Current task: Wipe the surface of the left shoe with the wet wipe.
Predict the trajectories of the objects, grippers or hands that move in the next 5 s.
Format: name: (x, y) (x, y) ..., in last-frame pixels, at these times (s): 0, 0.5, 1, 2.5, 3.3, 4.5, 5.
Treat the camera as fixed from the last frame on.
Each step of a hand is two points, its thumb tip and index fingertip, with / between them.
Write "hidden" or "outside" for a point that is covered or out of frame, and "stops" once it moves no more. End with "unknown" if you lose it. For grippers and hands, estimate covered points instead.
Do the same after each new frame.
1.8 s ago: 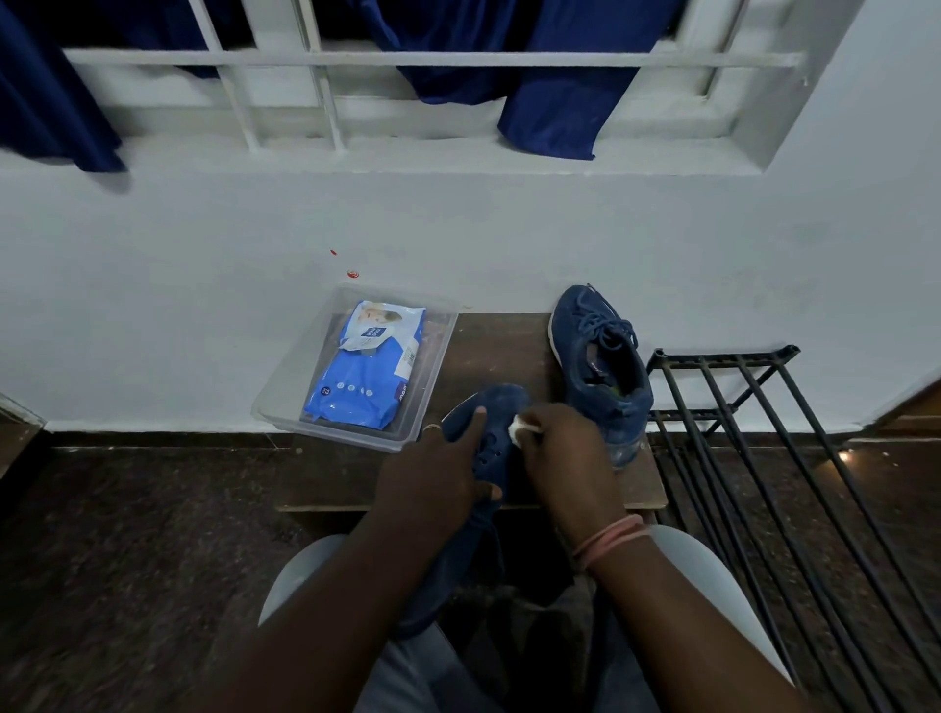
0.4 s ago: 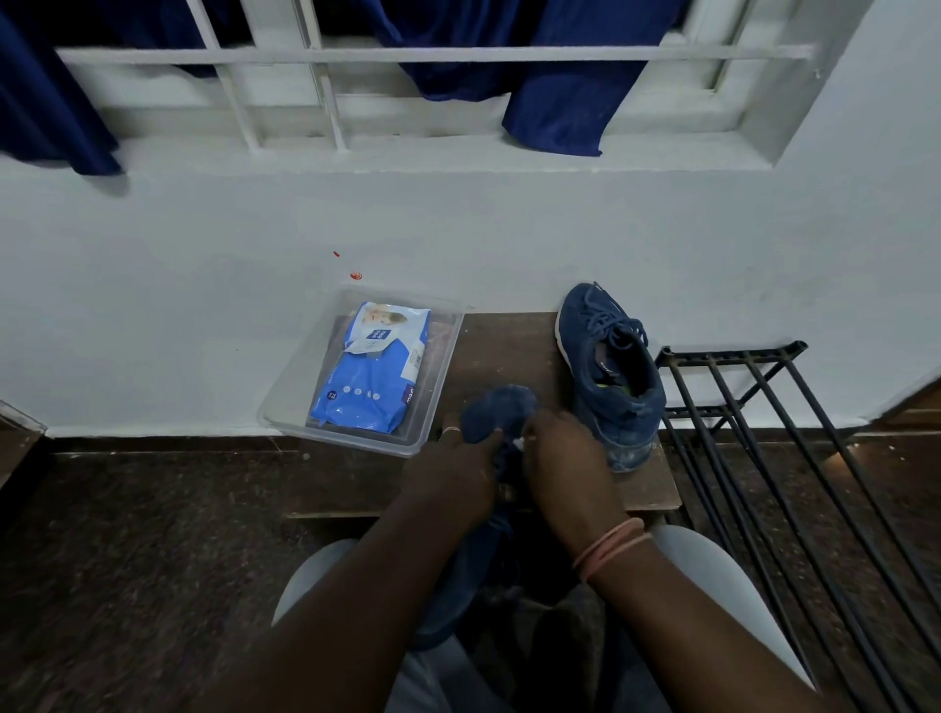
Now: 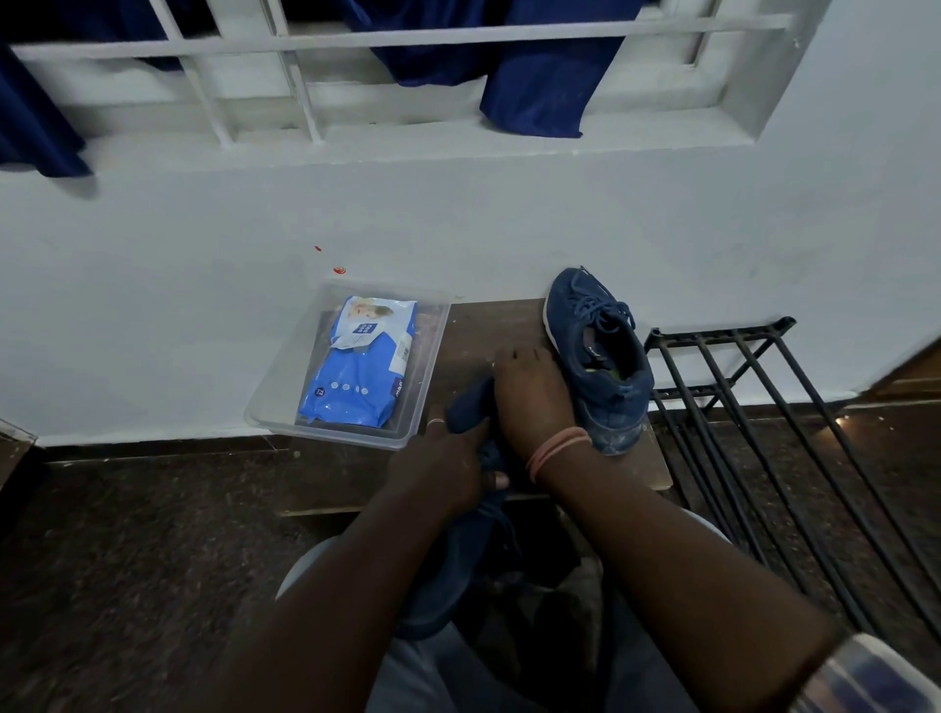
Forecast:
navy blue sneaker: (468, 512) (476, 505) (503, 464) (504, 472) stops
white wet wipe: (518, 434) (529, 442) (567, 430) (534, 418) (661, 463) (555, 397) (507, 399)
left hand: (508, 479)/(502, 419) (512, 469)/(490, 417) (479, 373)/(479, 410) (527, 400)/(525, 419) (506, 379)/(518, 414) (454, 312)/(472, 364) (529, 293)/(540, 337)
right hand: (508, 374)/(501, 368) (535, 433)/(541, 447) (576, 432)/(570, 434) (525, 421)/(532, 444) (641, 455)/(640, 470) (555, 404)/(546, 399) (515, 405)/(530, 424)

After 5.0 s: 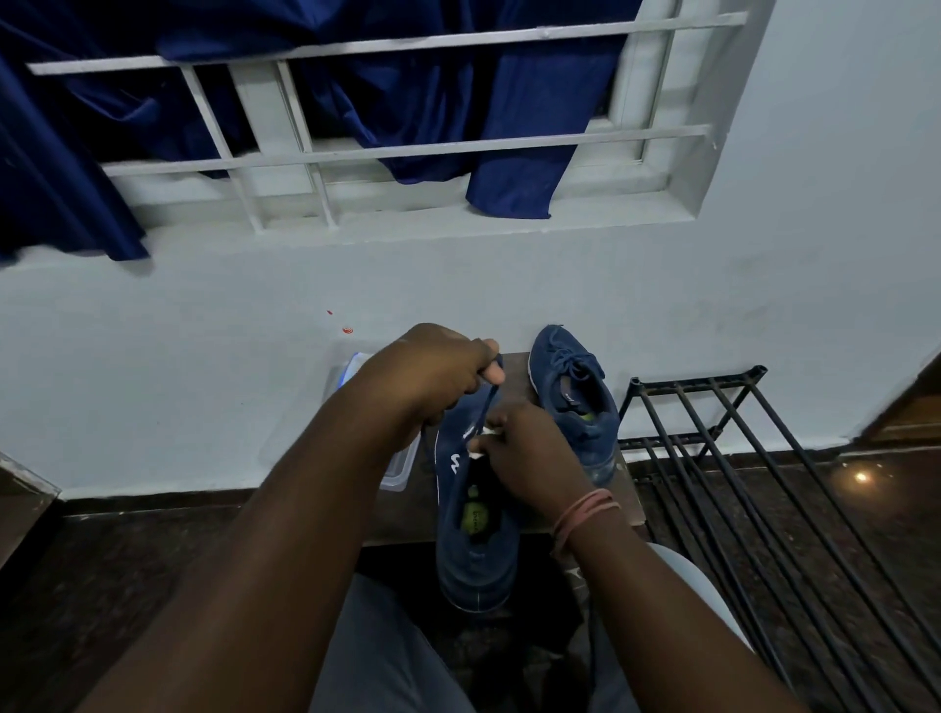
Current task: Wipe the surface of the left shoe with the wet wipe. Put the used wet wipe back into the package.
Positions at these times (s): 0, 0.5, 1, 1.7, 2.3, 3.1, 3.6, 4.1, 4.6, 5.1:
navy blue sneaker: (575, 397) (575, 397) (575, 397) (575, 397) (575, 397) (606, 407) (618, 401) (604, 416) (602, 413) (609, 399)
white wet wipe: (484, 437) (529, 349) (466, 435) (568, 333) (632, 369) (603, 349) (614, 275) (580, 369) (575, 376) (589, 317)
left hand: (492, 346)/(502, 381) (465, 319)/(473, 357) (483, 330)/(488, 364) (462, 315)/(472, 348) (526, 357)/(527, 367) (565, 372)/(563, 378) (572, 355)/(568, 348) (575, 354)/(579, 350) (556, 341)/(560, 343) (552, 291)/(565, 304)
right hand: (492, 443)/(502, 457) (524, 351)/(518, 339) (469, 438)/(467, 445) (554, 330)/(545, 325) (628, 363)/(621, 378) (603, 345)/(591, 348) (612, 269)/(598, 281) (568, 381)/(562, 377) (564, 380)/(585, 370) (575, 312)/(585, 323)

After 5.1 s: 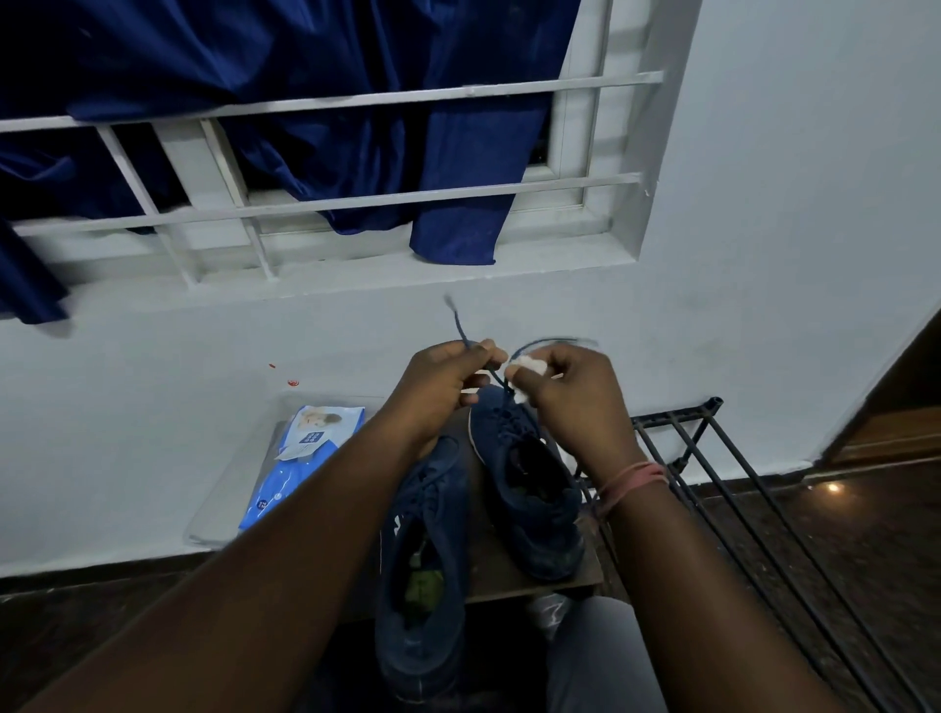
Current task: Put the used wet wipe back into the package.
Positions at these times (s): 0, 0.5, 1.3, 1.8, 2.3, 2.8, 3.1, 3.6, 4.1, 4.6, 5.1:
white wet wipe: (525, 372) (453, 362) (531, 332) (439, 459) (368, 501) (385, 526) (378, 522) (316, 525) (288, 497) (285, 529) (348, 497)
left hand: (488, 345)/(503, 356) (461, 324)/(467, 317) (391, 348)/(410, 358) (426, 461)/(433, 456) (343, 483)/(348, 477) (364, 501)/(358, 484) (359, 504)/(356, 502) (290, 495)/(319, 522) (264, 476)/(265, 480) (232, 510)/(237, 499) (227, 512)/(236, 504)
right hand: (510, 367)/(521, 377) (454, 365)/(457, 360) (528, 337)/(533, 324) (451, 476)/(460, 423) (442, 489)/(419, 458) (412, 490)/(398, 503) (394, 509)/(407, 493) (306, 553)/(307, 490) (306, 493)/(307, 477) (287, 499)/(289, 494) (349, 459)/(355, 449)

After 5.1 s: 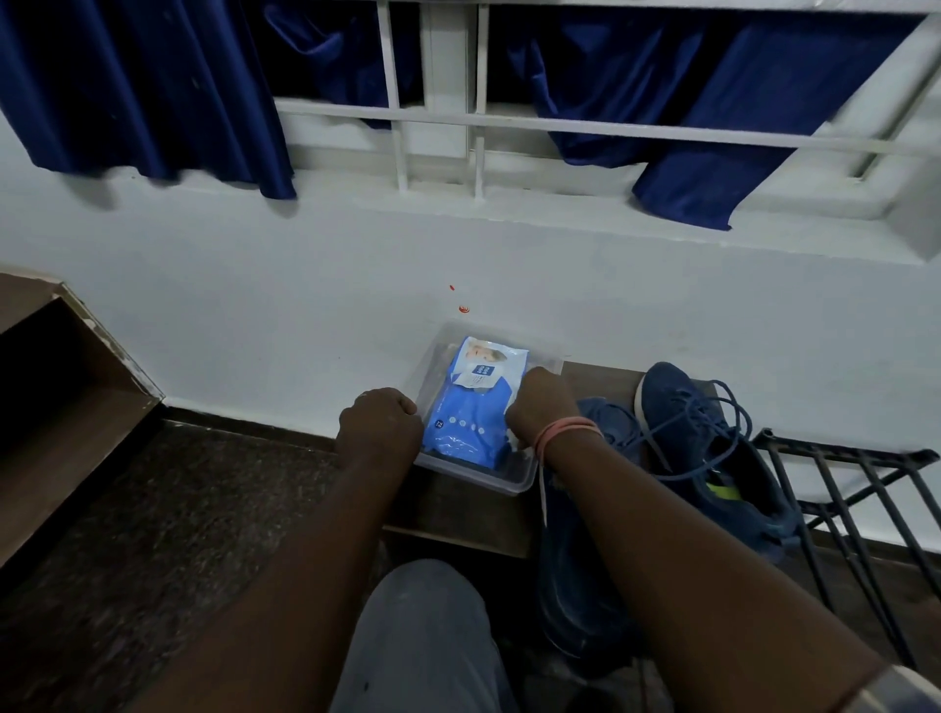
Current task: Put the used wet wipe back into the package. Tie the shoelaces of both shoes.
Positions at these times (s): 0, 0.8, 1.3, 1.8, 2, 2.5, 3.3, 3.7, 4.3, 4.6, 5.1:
navy blue sneaker: (582, 537) (582, 537) (625, 530) (643, 486) (649, 480) (688, 458) stops
navy blue sneaker: (712, 462) (712, 462) (713, 480) (723, 499) (723, 496) (737, 493) (722, 502) (714, 504) stops
left hand: (407, 417)/(412, 411) (572, 406)/(587, 411) (589, 489)/(579, 481) (616, 442)/(601, 452) (619, 431)/(609, 415) (656, 424)/(713, 452) (687, 382)/(701, 417) (673, 395)/(730, 373) (698, 367)/(711, 383) (689, 402)/(705, 401) (682, 405)/(689, 415)
right hand: (522, 401)/(525, 392) (615, 404)/(627, 427) (777, 507)/(759, 489) (757, 495)/(766, 486) (743, 456)/(745, 454) (798, 441)/(756, 438) (738, 428)/(726, 434) stops

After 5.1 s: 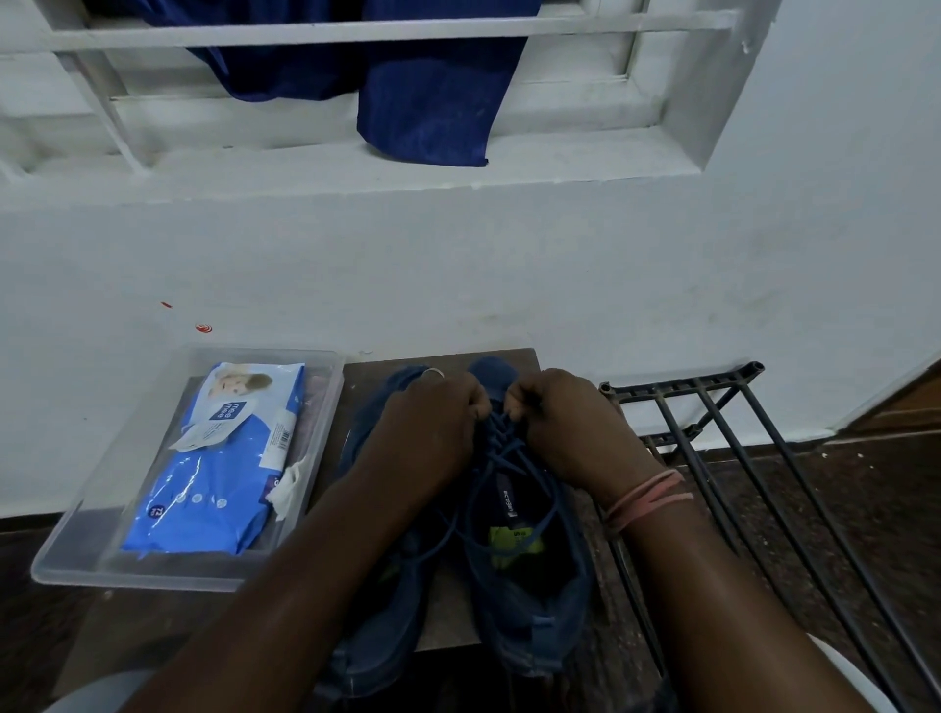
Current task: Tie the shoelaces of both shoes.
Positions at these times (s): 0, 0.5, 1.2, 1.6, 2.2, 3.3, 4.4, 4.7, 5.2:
navy blue sneaker: (522, 515) (522, 513) (520, 512) (499, 501) (498, 497) (501, 493) (499, 474) (494, 467) (494, 467)
left hand: (468, 404)/(479, 414) (474, 405)/(482, 402) (472, 406)/(480, 418) (463, 414)/(469, 406) (453, 414)/(443, 414) (477, 415)/(476, 418) (476, 403)/(474, 414) (457, 378)/(460, 394) (443, 384)/(457, 403)
right hand: (545, 418)/(521, 424) (516, 405)/(501, 412) (534, 416)/(516, 425) (527, 425)/(524, 420) (530, 429)/(526, 426) (528, 427)/(517, 433) (516, 411)/(507, 419) (527, 406)/(519, 404) (517, 386)/(516, 403)

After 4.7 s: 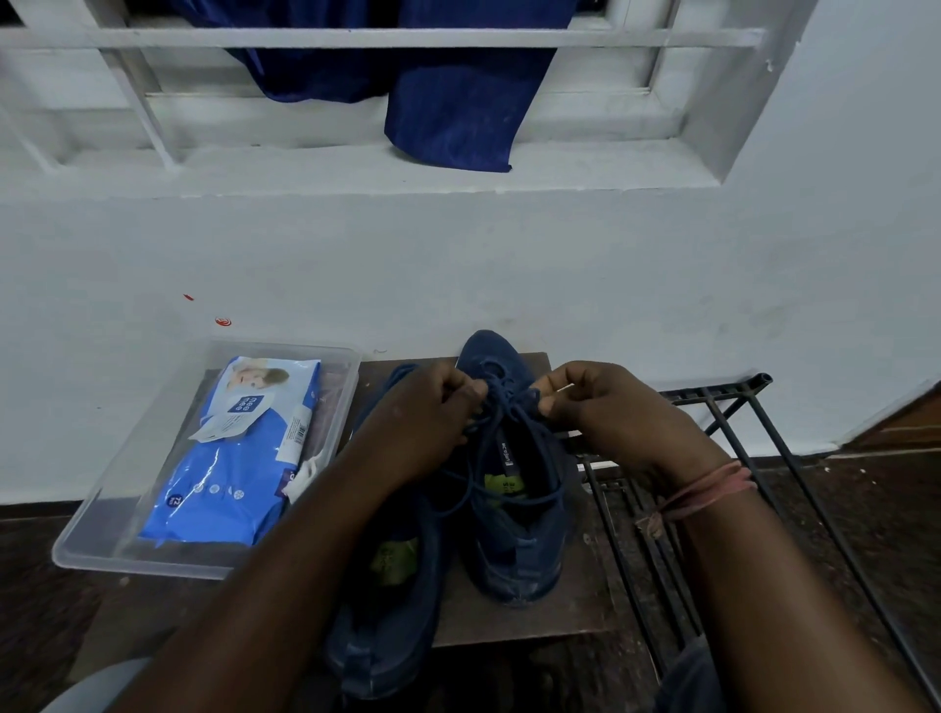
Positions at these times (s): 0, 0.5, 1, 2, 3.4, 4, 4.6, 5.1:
left hand: (476, 379)/(478, 394) (461, 384)/(474, 404) (481, 406)/(474, 414) (420, 361)/(433, 386) (470, 392)/(439, 420) (496, 347)/(513, 348) (502, 384)/(510, 380) (417, 318)/(427, 336)
right hand: (544, 408)/(535, 407) (534, 389)/(533, 405) (534, 422)/(536, 436) (616, 341)/(631, 340) (554, 406)/(593, 430) (492, 401)/(474, 377) (537, 341)/(514, 350) (595, 300)/(578, 295)

